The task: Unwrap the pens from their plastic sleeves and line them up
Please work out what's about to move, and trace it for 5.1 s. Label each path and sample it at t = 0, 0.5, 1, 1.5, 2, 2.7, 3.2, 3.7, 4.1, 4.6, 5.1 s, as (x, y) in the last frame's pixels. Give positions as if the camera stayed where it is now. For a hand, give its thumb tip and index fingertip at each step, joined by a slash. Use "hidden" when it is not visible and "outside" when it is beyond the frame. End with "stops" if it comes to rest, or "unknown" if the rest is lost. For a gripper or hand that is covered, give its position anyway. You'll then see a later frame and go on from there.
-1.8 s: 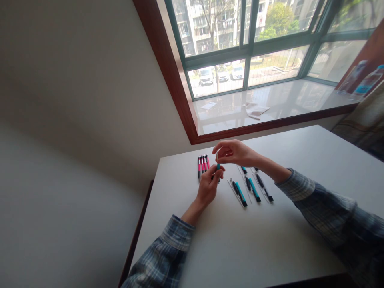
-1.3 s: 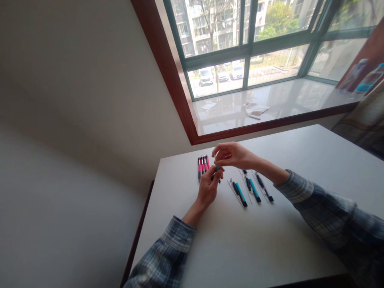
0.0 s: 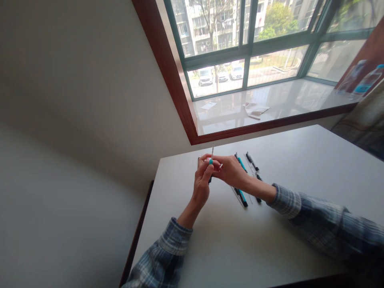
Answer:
teal pen with black clip: (211, 168) (211, 170) (201, 165) (205, 177) (213, 185) (215, 187) (217, 186) (222, 187) stops
thin white ink refill: (213, 151) (211, 151) (202, 156) (212, 169) (222, 179) (224, 182) (224, 183) hidden hidden hidden hidden
black pen grip section: hidden hidden (225, 156) (240, 162) (239, 170) (235, 175) (231, 179) (231, 182) stops
left hand: (212, 164)/(219, 169) (212, 166)/(220, 170) (203, 166)/(209, 167) (207, 178)/(210, 183) (214, 185)/(214, 194) (217, 186)/(216, 195) (219, 187)/(218, 195) (223, 189)/(223, 195) (224, 189)/(225, 193) (223, 193)/(231, 185) (222, 190)/(229, 183)
right hand: (209, 170)/(215, 172) (210, 171)/(214, 173) (225, 160)/(224, 158) (244, 162)/(237, 162) (243, 171)/(240, 167) (239, 175)/(237, 172) (237, 181)/(235, 177) (235, 184)/(235, 180) (235, 184)/(234, 181) (234, 183)/(241, 189) (237, 183)/(237, 183)

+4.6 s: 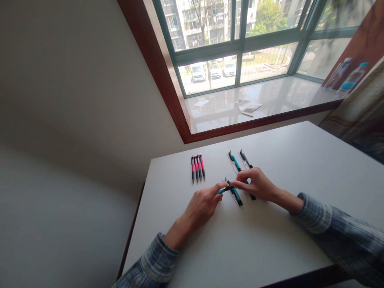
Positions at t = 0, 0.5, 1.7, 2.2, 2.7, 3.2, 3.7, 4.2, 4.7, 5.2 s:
black pen grip section: (229, 187) (228, 185) (229, 187) (228, 189) (229, 188) (229, 188) (228, 189) (231, 184) (230, 190) (221, 180)
left hand: (220, 196)/(228, 186) (219, 193)/(226, 184) (220, 193)/(225, 184) (220, 195)/(221, 193) (221, 195)/(220, 197) (220, 196)/(219, 196) (220, 196)/(219, 197) (211, 195)/(221, 181) (199, 184)/(215, 188) (202, 179)/(217, 187)
right hand: (231, 184)/(239, 190) (235, 185)/(235, 184) (233, 185)/(238, 189) (232, 187)/(238, 190) (232, 190)/(233, 187) (234, 190)/(235, 187) (233, 190)/(236, 190) (235, 183)/(233, 185) (234, 194)/(232, 194) (226, 199)/(222, 189)

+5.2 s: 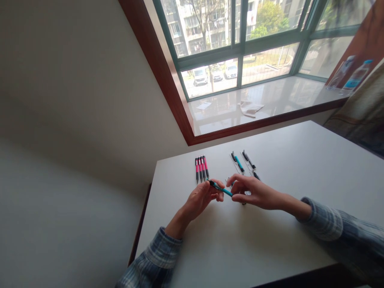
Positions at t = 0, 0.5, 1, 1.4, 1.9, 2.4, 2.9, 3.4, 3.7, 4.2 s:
teal pen with black clip: (224, 190) (212, 159) (214, 166) (212, 169) (211, 169) (209, 166) stops
black pen grip section: (227, 180) (220, 171) (218, 174) (215, 176) (213, 179) (211, 173) stops
black pen grip section: (237, 196) (237, 196) (237, 196) (237, 196) (237, 196) (237, 196) (237, 196) (237, 196) (232, 189) (235, 190)
small silver pen tip: (230, 181) (230, 181) (230, 181) (230, 181) (230, 181) (230, 181) (230, 181) (227, 176) (234, 168) (237, 167)
left hand: (208, 181)/(223, 189) (196, 176)/(197, 170) (193, 181)/(196, 177) (195, 180)/(198, 176) (196, 181)/(199, 177) (191, 179)/(196, 174) (210, 180)/(213, 178) (229, 187)/(229, 185) (234, 190)/(232, 181) (236, 192)/(234, 183)
right hand: (232, 201)/(227, 191) (214, 167)/(211, 155) (215, 170)/(212, 161) (212, 173)/(209, 162) (212, 173)/(208, 163) (215, 169)/(211, 165) (232, 171)/(232, 173) (228, 177)/(227, 180) (234, 170)/(233, 171) (238, 169)/(238, 170)

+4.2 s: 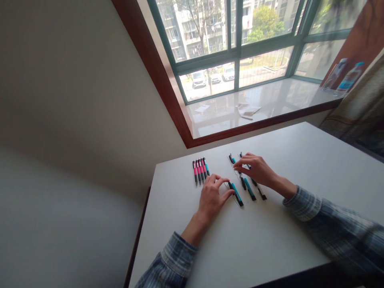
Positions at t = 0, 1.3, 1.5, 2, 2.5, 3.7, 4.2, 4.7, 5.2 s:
black pen grip section: (231, 187) (222, 184) (222, 184) (223, 185) (223, 185) (222, 185) (224, 185) (222, 178) (214, 178)
small silver pen tip: (234, 166) (229, 179) (229, 180) (229, 182) (229, 182) (228, 183) (229, 184) (227, 181) hidden
left hand: (233, 191)/(231, 182) (225, 185)/(224, 183) (226, 185)/(225, 183) (226, 185)/(226, 184) (227, 185)/(226, 184) (227, 185)/(226, 184) (228, 185)/(227, 185) (227, 183)/(222, 179) (215, 181)/(217, 183)
right hand: (235, 168)/(235, 169) (232, 180)/(230, 180) (231, 182)/(229, 181) (231, 182)/(228, 181) (230, 181)/(230, 183) (230, 185)/(230, 183) (230, 183)/(233, 188) (228, 182)/(232, 191) (229, 181)/(237, 190)

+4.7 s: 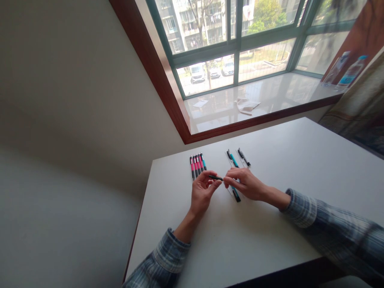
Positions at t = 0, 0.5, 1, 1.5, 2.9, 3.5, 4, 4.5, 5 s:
black pen grip section: (215, 178) (208, 177) (213, 185) (213, 184) (207, 181) (201, 177) (196, 172) (194, 172) (192, 172)
thin white ink refill: (229, 191) (229, 191) (229, 191) (229, 191) (226, 190) (223, 187) (215, 198) (215, 179) (215, 172)
left hand: (222, 181)/(217, 177) (210, 178)/(213, 181) (219, 185)/(221, 184) (218, 185)/(220, 183) (220, 180)/(219, 185) (211, 171)/(209, 175) (205, 165)/(205, 168) (198, 164)/(196, 166) (202, 167)/(202, 169)
right hand: (224, 180)/(227, 189) (225, 178)/(233, 187) (224, 181)/(237, 189) (227, 182)/(225, 180) (222, 185)/(225, 182) (223, 192)/(227, 189) (225, 198)/(226, 201) (225, 180)/(223, 183) (221, 180)/(217, 179)

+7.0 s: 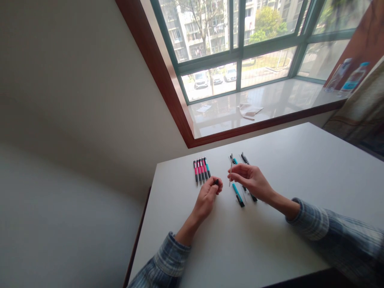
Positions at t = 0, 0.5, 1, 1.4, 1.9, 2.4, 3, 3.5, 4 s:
teal pen barrel with black clip: (238, 195) (238, 195) (238, 195) (238, 195) (238, 195) (244, 197) (239, 198) (229, 197) (220, 187)
black pen grip section: (216, 183) (218, 186) (221, 186) (218, 187) (214, 189) (213, 184) (215, 185) (220, 191) (211, 186)
thin white ink refill: (230, 173) (232, 170) (232, 169) (227, 177) (216, 172) (211, 170) (220, 172) (224, 174) (211, 170)
left hand: (219, 185)/(222, 187) (231, 192)/(227, 184) (236, 190)/(230, 181) (234, 190)/(232, 192) (222, 183)/(224, 189) (218, 181)/(221, 188) (219, 187)/(221, 190) (230, 188)/(225, 195) (222, 181)/(216, 188)
right hand: (230, 176)/(229, 174) (231, 173)/(230, 173) (231, 173)/(231, 172) (227, 183)/(227, 183) (232, 187)/(234, 185) (236, 185)/(235, 187) (234, 185)/(234, 188) (230, 182)/(232, 187) (235, 194)/(235, 194)

